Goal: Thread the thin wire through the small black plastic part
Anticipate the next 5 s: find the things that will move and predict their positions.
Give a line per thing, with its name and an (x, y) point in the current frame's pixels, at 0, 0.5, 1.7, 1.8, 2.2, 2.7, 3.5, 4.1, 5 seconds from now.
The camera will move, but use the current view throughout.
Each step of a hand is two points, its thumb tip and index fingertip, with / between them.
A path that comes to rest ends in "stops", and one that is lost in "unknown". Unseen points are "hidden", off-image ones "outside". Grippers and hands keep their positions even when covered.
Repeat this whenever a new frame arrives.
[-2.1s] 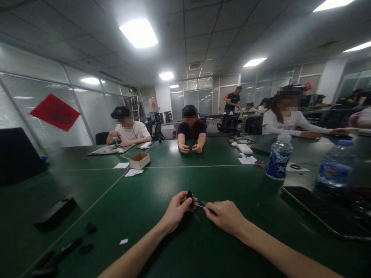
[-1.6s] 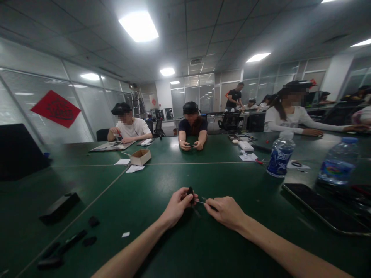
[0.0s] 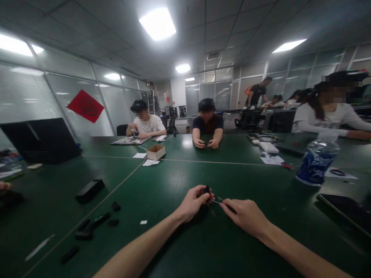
thin metal tool with black handle: (223, 204) (223, 201) (221, 203) (220, 204) (222, 203) (220, 203) (228, 193) (221, 201) (224, 200)
right hand: (222, 204)/(224, 209) (223, 202)/(224, 207) (222, 203)/(225, 210) (222, 204)/(225, 210) (222, 203)/(225, 210) (222, 203)/(225, 209) (227, 192)/(227, 199) (221, 202)/(226, 208) (221, 199)/(225, 206)

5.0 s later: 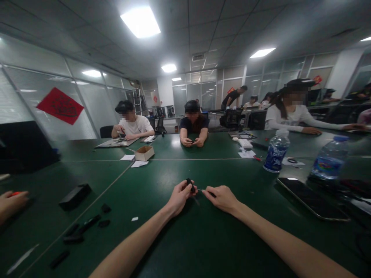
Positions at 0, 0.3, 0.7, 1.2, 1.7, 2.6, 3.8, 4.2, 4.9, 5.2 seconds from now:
small black plastic part: (190, 184) (191, 184) (190, 185) (194, 189) (193, 184) (195, 189) stops
thin metal tool with black handle: (207, 192) (206, 193) (205, 192) (216, 178) (208, 188) (208, 189) stops
left hand: (192, 184)/(194, 182) (194, 184)/(194, 183) (194, 185)/(194, 186) (198, 187)/(199, 190) (194, 185)/(194, 181) (196, 189)/(194, 187) (193, 184)/(193, 183) (194, 188)/(193, 184) (196, 187)/(196, 185) (196, 186)/(198, 186)
right hand: (204, 191)/(208, 197) (203, 192)/(208, 198) (203, 193)/(207, 197) (215, 176)/(215, 184) (206, 187)/(209, 194) (205, 188)/(207, 195) stops

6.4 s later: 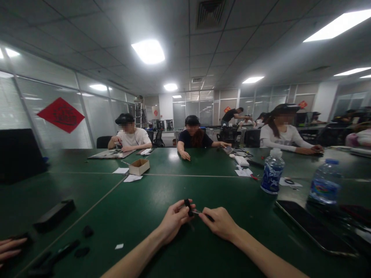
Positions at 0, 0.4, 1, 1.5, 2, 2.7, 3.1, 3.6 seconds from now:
thin metal tool with black handle: (203, 215) (202, 215) (201, 215) (201, 214) (201, 216) (201, 218) (205, 203) (217, 190)
left hand: (190, 207)/(191, 201) (190, 208)/(189, 202) (189, 207)/(189, 200) (189, 205)/(191, 202) (192, 214)/(192, 210) (192, 215)/(192, 214) (194, 215)/(194, 214) (189, 207)/(187, 207)
right hand: (200, 213)/(204, 221) (200, 216)/(204, 222) (200, 215)/(205, 222) (200, 215)/(205, 220) (200, 217)/(205, 222) (199, 218)/(205, 223) (205, 203)/(206, 213) (217, 189)/(218, 203)

